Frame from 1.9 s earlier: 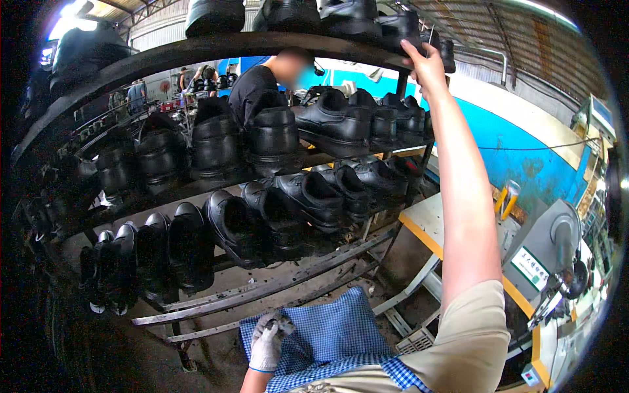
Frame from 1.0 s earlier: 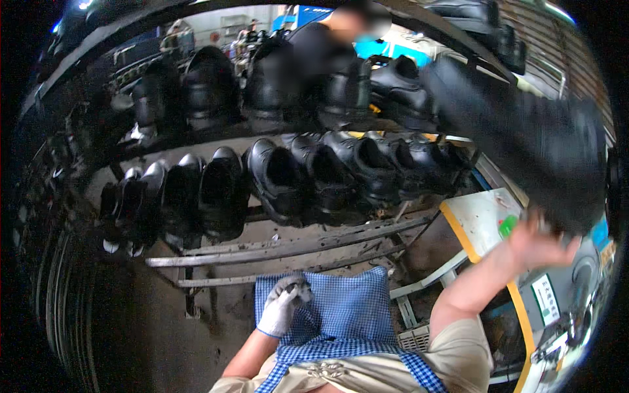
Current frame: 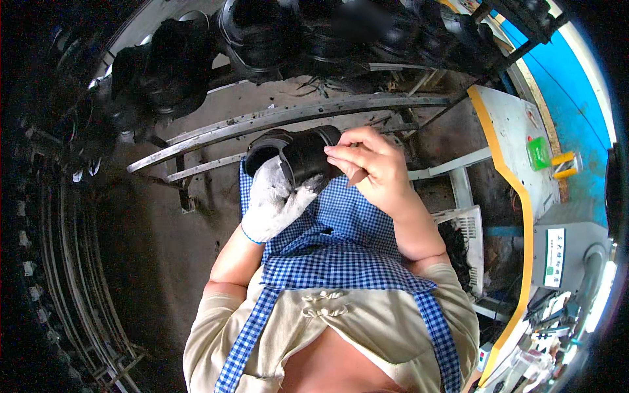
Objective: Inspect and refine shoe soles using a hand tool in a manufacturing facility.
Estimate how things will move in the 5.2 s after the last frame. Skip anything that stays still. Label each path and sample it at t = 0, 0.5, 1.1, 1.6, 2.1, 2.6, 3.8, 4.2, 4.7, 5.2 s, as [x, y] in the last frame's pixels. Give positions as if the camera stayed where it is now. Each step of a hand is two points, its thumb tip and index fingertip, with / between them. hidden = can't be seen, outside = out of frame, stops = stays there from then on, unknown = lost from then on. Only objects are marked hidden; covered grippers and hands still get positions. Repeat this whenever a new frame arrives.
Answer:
black leather shoe: [298, 155] [300, 153] [312, 154] [312, 160] [288, 172] [277, 172] [279, 173] [279, 176] [284, 178] [277, 178]
small trimming knife: [356, 177] [360, 171] [366, 164] [370, 160] hidden hidden [313, 173] [305, 179] [336, 166] [311, 172]
left hand: [320, 181]/[324, 160] [321, 183]/[324, 169] [324, 197]/[327, 167] [240, 159]/[238, 135] [204, 152]/[231, 127] [237, 162]/[220, 135] [251, 169]/[222, 140] [278, 202]/[228, 161] [258, 177]/[220, 148] [225, 173]/[214, 150]
right hand: [333, 164]/[331, 150] [336, 168]/[339, 165] [353, 179]/[336, 154] [363, 198]/[347, 169] [347, 193]/[344, 165] [301, 162]/[303, 152] [312, 167]/[313, 155] [313, 179]/[320, 166] [321, 165]/[330, 157] [333, 189]/[317, 170]

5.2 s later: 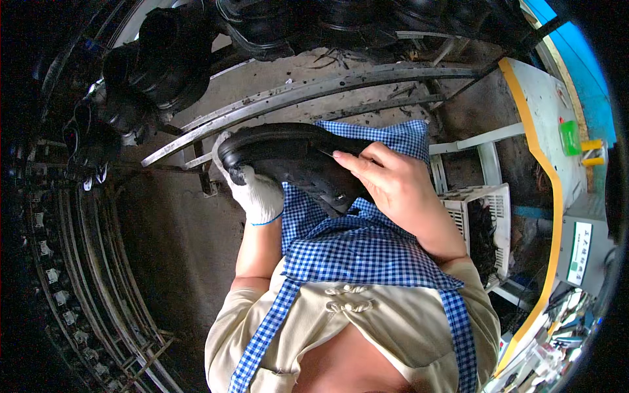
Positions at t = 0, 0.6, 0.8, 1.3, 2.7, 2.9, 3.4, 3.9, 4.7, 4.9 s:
black leather shoe: [297, 163] [289, 161] [294, 164] [300, 167] [302, 160] [304, 160] [308, 163] [311, 158] [318, 165] [318, 166]
small trimming knife: [334, 157] [353, 155] [360, 154] [318, 136] [330, 128] [335, 129] [327, 142] [338, 137] [364, 134] [364, 135]
left hand: [239, 163]/[227, 138] [243, 181]/[218, 145] [234, 171]/[227, 140] [258, 168]/[233, 137] [285, 164]/[245, 134] [274, 162]/[242, 134] [302, 177]/[249, 142] [300, 172]/[248, 139] [283, 163]/[253, 130] [282, 163]/[258, 127]
right hand: [359, 174]/[340, 155] [350, 158]/[336, 135] [341, 159]/[344, 142] [329, 148]/[325, 126] [337, 137]/[342, 128] [339, 135]/[347, 128] [342, 148]/[348, 142] [338, 144]/[346, 133] [347, 150]/[355, 144] [350, 151]/[357, 145]

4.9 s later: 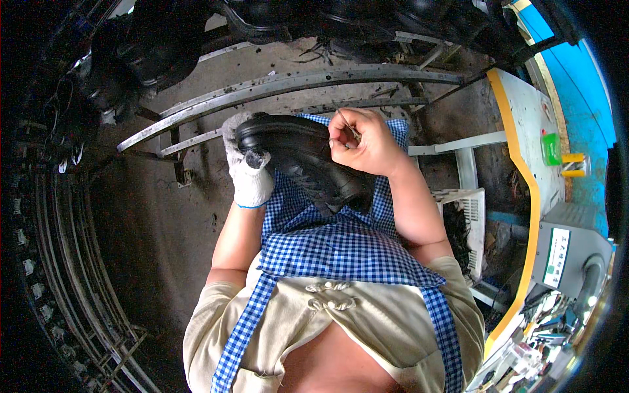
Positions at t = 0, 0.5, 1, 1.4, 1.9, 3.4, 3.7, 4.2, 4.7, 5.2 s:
black leather shoe: [300, 157] [308, 163] [306, 168] [304, 167] [306, 166] [314, 170] stops
small trimming knife: [349, 129] [344, 120] [352, 146] [313, 163] [335, 146] [352, 133] [356, 131] [332, 165] [329, 156] [355, 144]
left hand: [263, 152]/[240, 114] [266, 144]/[258, 112] [248, 139]/[257, 112] [264, 141]/[258, 112] [266, 141]/[258, 112] [275, 138]/[264, 108] [269, 139]/[267, 110] [272, 138]/[268, 117] [276, 135]/[265, 110] [277, 140]/[268, 116]
right hand: [332, 145]/[341, 139] [335, 149]/[343, 143] [333, 157]/[336, 149] [332, 157]/[335, 152] [334, 147]/[341, 142] [338, 156]/[344, 147] [344, 154]/[349, 149] [339, 163]/[338, 153] [335, 156]/[341, 150] [341, 140]/[350, 135]

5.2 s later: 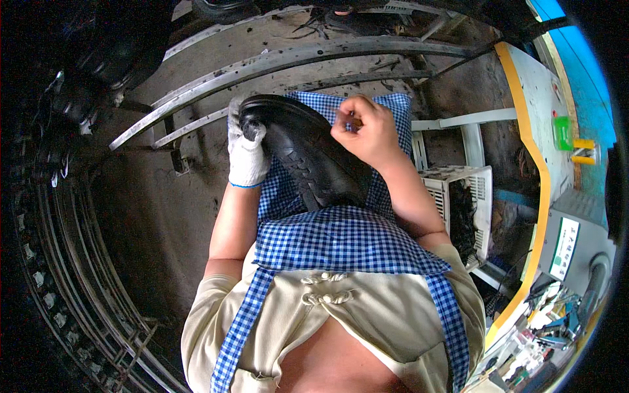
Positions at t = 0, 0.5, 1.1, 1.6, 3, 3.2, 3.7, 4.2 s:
black leather shoe: [307, 151] [304, 152] [306, 148] [303, 159] [302, 167] [304, 170] [300, 171] [306, 172]
small trimming knife: [351, 123] [333, 124] [343, 131] hidden [333, 177] [335, 178] [345, 167] [335, 178]
left hand: [264, 124]/[255, 98] [273, 131]/[256, 102] [306, 146]/[272, 111] [285, 152]/[254, 115] [338, 171]/[326, 113] [344, 171]/[333, 119] [332, 168]/[318, 118] [345, 174]/[334, 126]
right hand: [336, 119]/[345, 114] [332, 137]/[341, 129] [330, 139]/[336, 130] [346, 124]/[351, 117] [366, 152]/[367, 143] [361, 157]/[366, 149] [363, 150]/[360, 140] [358, 158]/[362, 150]

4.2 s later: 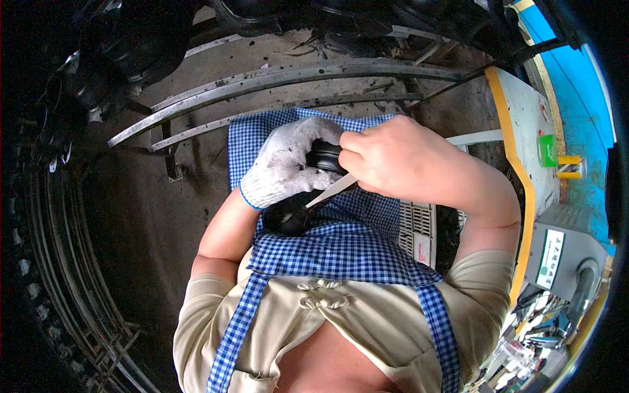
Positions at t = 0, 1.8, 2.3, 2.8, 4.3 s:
black leather shoe: [307, 183] [316, 125] [495, 104] hidden hidden
left hand: [343, 186]/[335, 141] [233, 112]/[234, 98] [253, 123]/[268, 115] [271, 128]/[277, 119] [178, 152]/[203, 102]
right hand: [356, 171]/[360, 165] [380, 153]/[372, 137] [535, 193]/[537, 153] unknown

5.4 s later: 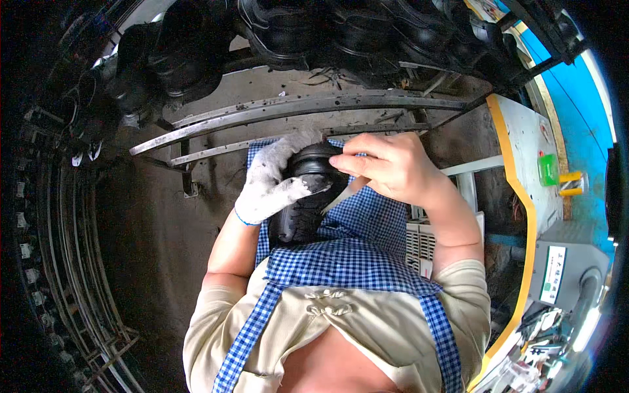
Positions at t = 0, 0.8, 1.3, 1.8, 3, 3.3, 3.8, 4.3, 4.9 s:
black leather shoe: [310, 189] [320, 203] [285, 161] [337, 145] [343, 154] [343, 156] [339, 155] [334, 167] [357, 149]
small trimming knife: [348, 191] [382, 179] [368, 200] [399, 159] [397, 182] [377, 176] [363, 179] [360, 189] [359, 184]
left hand: [321, 187]/[319, 144] [326, 200]/[328, 154] [205, 141]/[229, 124] [256, 155]/[269, 148] [348, 183]/[359, 162] [341, 181]/[350, 163] [339, 187]/[345, 160] [338, 195]/[346, 171] [343, 185]/[355, 168]
right hand: [355, 173]/[342, 164] [368, 184]/[374, 178] [345, 212]/[356, 167] [359, 188]/[381, 135] [372, 166]/[372, 151] [369, 159]/[372, 155] [372, 166]/[373, 157] [371, 170]/[375, 165] [354, 200]/[363, 135]

